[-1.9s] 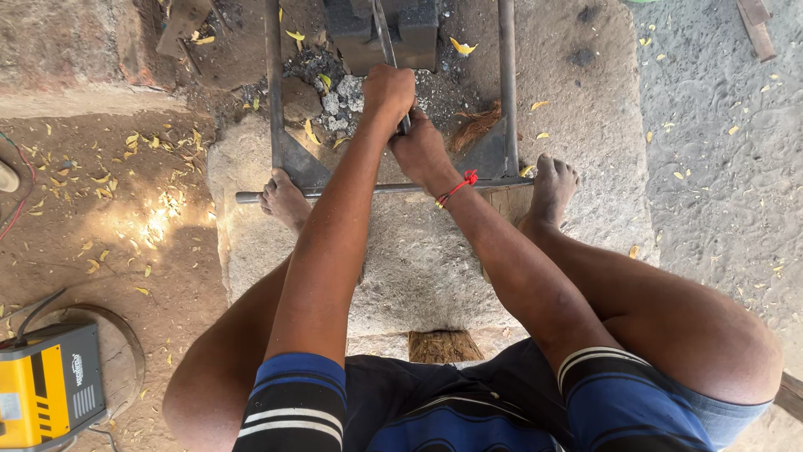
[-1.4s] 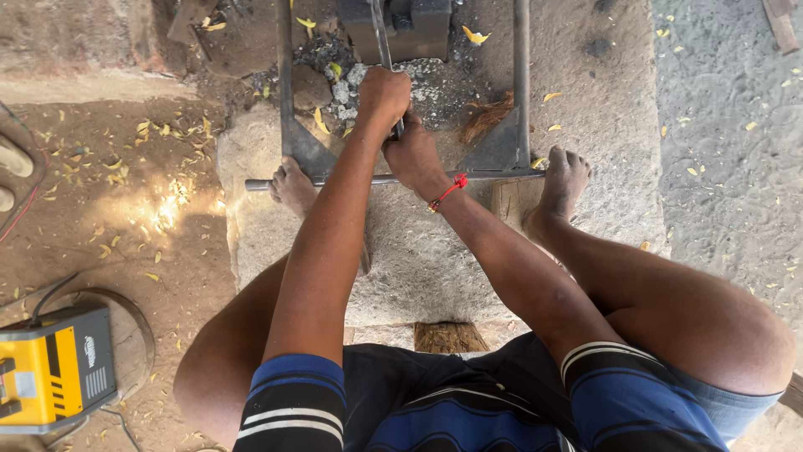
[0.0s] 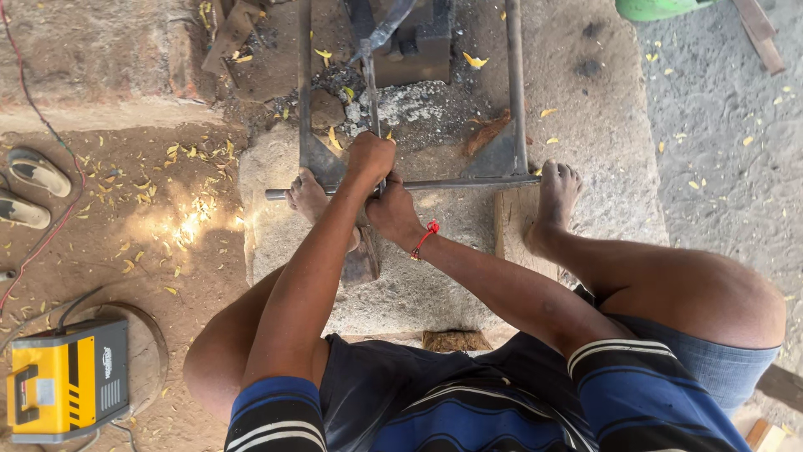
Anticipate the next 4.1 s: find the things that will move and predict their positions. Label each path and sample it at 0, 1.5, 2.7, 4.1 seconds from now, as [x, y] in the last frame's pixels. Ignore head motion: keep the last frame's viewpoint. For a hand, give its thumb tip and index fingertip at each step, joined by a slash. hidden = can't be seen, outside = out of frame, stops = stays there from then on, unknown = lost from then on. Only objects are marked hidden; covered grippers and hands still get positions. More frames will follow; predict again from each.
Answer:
long metal tongs: [373, 107] [387, 102] [595, 112] hidden
curved sickle blade: [391, 21] [407, 12] [623, 44] hidden
left hand: [387, 143]/[382, 152] [411, 126]/[397, 148] [342, 225]/[329, 222] [346, 228]/[336, 228]
right hand: [374, 196]/[388, 175] [390, 185]/[402, 181] [581, 151]/[584, 155] unknown

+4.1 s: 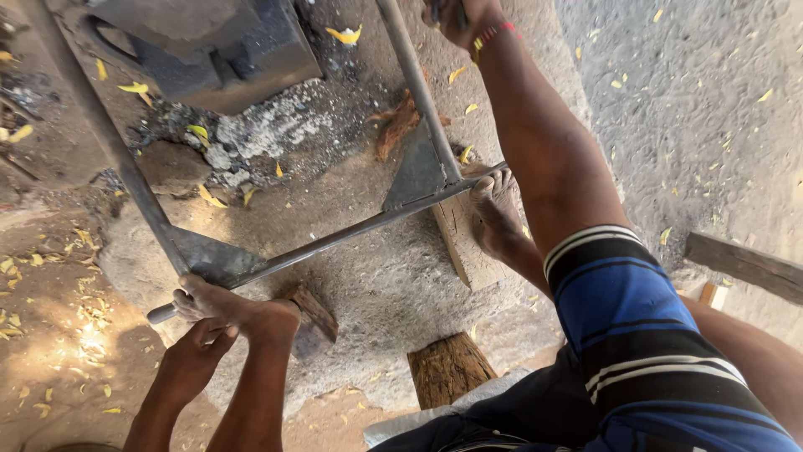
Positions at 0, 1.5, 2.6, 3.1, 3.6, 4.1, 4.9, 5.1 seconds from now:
long metal tongs: hidden [296, 56] [298, 41] [236, 114] [228, 95] [221, 101] [243, 95] [221, 103]
left hand: [235, 331]/[225, 325] [284, 279]/[272, 273] [281, 278]/[271, 274] [290, 323]/[282, 316] [294, 321]/[286, 312] [294, 328]/[288, 318] [321, 355]/[317, 340] [322, 366]/[317, 351]

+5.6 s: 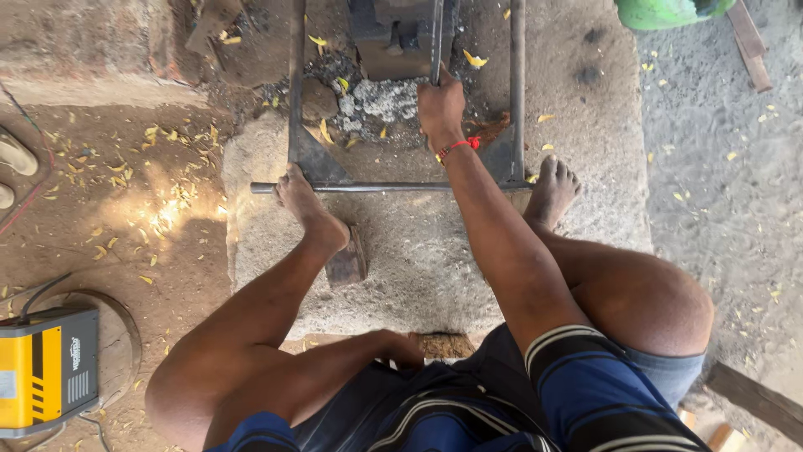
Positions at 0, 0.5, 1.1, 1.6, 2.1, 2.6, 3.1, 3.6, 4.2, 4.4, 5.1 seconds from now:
long metal tongs: [437, 35] [449, 37] [481, 48] [510, 69] [518, 88] [527, 105] [502, 94] [487, 83] [475, 64] [473, 56] [482, 52]
left hand: [372, 296]/[370, 286] [417, 332]/[421, 328] [477, 85]/[480, 102] [519, 118]/[510, 129] [538, 135]/[521, 143] [552, 159]/[527, 160] [523, 141]/[510, 155] [500, 129]/[499, 145] [486, 106]/[487, 124] [483, 98]/[485, 113] [488, 90]/[489, 108]
right hand: [426, 89]/[427, 60] [440, 92]/[444, 59] [472, 103]/[472, 91] [501, 128]/[493, 135] [518, 148]/[512, 159] [527, 171]/[524, 185] [503, 155]/[499, 165] [481, 140]/[478, 152] [470, 118]/[464, 127] [469, 110]/[463, 119] [474, 101]/[467, 109]

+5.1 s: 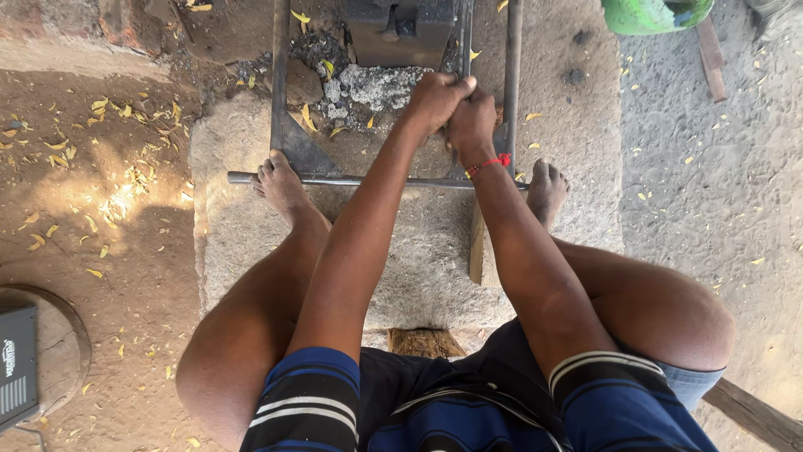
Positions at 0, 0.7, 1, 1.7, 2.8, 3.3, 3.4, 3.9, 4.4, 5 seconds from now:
long metal tongs: [465, 40] [494, 59] [504, 75] [515, 90] [495, 81] [482, 65] [482, 60] [477, 51] [482, 62] [499, 73]
left hand: [471, 79]/[470, 98] [502, 110]/[497, 128] [518, 122]/[513, 137] [534, 144]/[521, 147] [514, 128]/[506, 140] [500, 109]/[492, 116] [498, 106]/[492, 115] [493, 94]/[489, 105] [505, 104]/[498, 114] [523, 111]/[514, 121]
right hand: [457, 90]/[449, 98] [482, 122]/[478, 131] [495, 137]/[492, 148] [508, 159]/[506, 166] [493, 145]/[487, 158] [475, 127]/[473, 138] [473, 124]/[471, 134] [469, 111]/[469, 121] [479, 122]/[479, 135] [497, 134]/[499, 146]

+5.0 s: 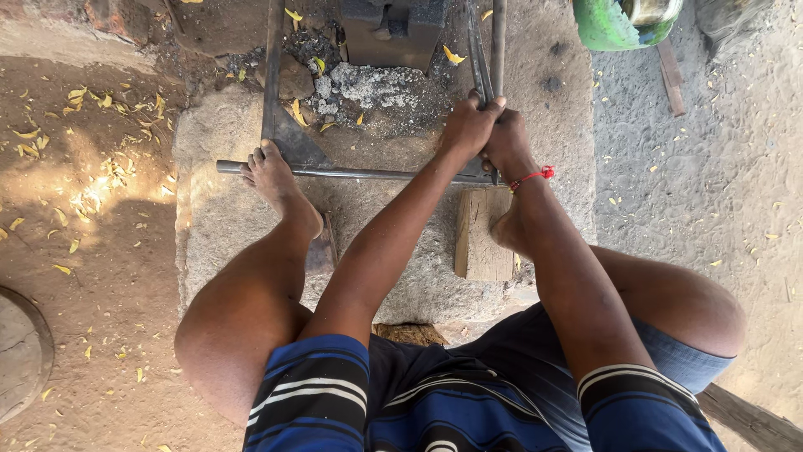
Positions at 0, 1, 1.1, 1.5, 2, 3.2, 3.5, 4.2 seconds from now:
long metal tongs: [479, 63] [490, 82] [495, 84] [499, 88] [492, 75] [441, 52] [435, 41] [430, 32]
left hand: [501, 100]/[492, 110] [523, 123]/[512, 135] [525, 127]/[511, 136] [521, 135]/[509, 140] [504, 122]/[495, 138] [446, 96]/[438, 108] [441, 84]/[435, 96] [432, 65]/[427, 78]
right hand: [477, 120]/[478, 133] [505, 145]/[504, 155] [506, 148]/[505, 158] [503, 150]/[498, 159] [482, 136]/[478, 148] [425, 105]/[424, 110] [419, 95]/[417, 101] [413, 81]/[411, 83]

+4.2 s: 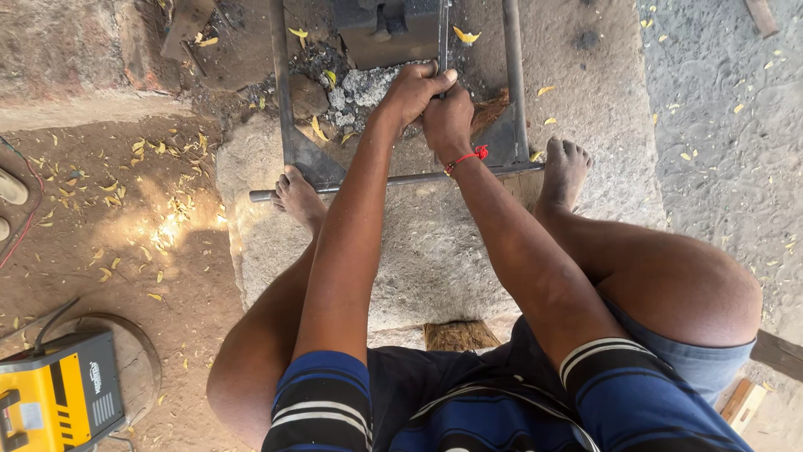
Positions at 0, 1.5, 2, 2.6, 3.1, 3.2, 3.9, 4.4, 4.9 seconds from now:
long metal tongs: [444, 35] [474, 45] [492, 52] [513, 72] [523, 90] [523, 92] [496, 78] [477, 59] [471, 47]
curved sickle blade: hidden hidden hidden outside outside [470, 0] hidden hidden hidden
left hand: [452, 73]/[449, 86] [494, 91]/[490, 104] [517, 100]/[511, 116] [545, 117]/[532, 133] [560, 134]/[545, 146] [562, 139]/[545, 147] [524, 118]/[515, 126] [503, 100]/[495, 115] [490, 87]/[481, 102]
right hand: [434, 92]/[434, 93] [468, 115]/[469, 125] [489, 125]/[492, 135] [520, 144]/[520, 154] [539, 154]/[537, 169] [542, 157]/[536, 172] [497, 142]/[497, 154] [478, 121]/[476, 135] [461, 106]/[461, 119]

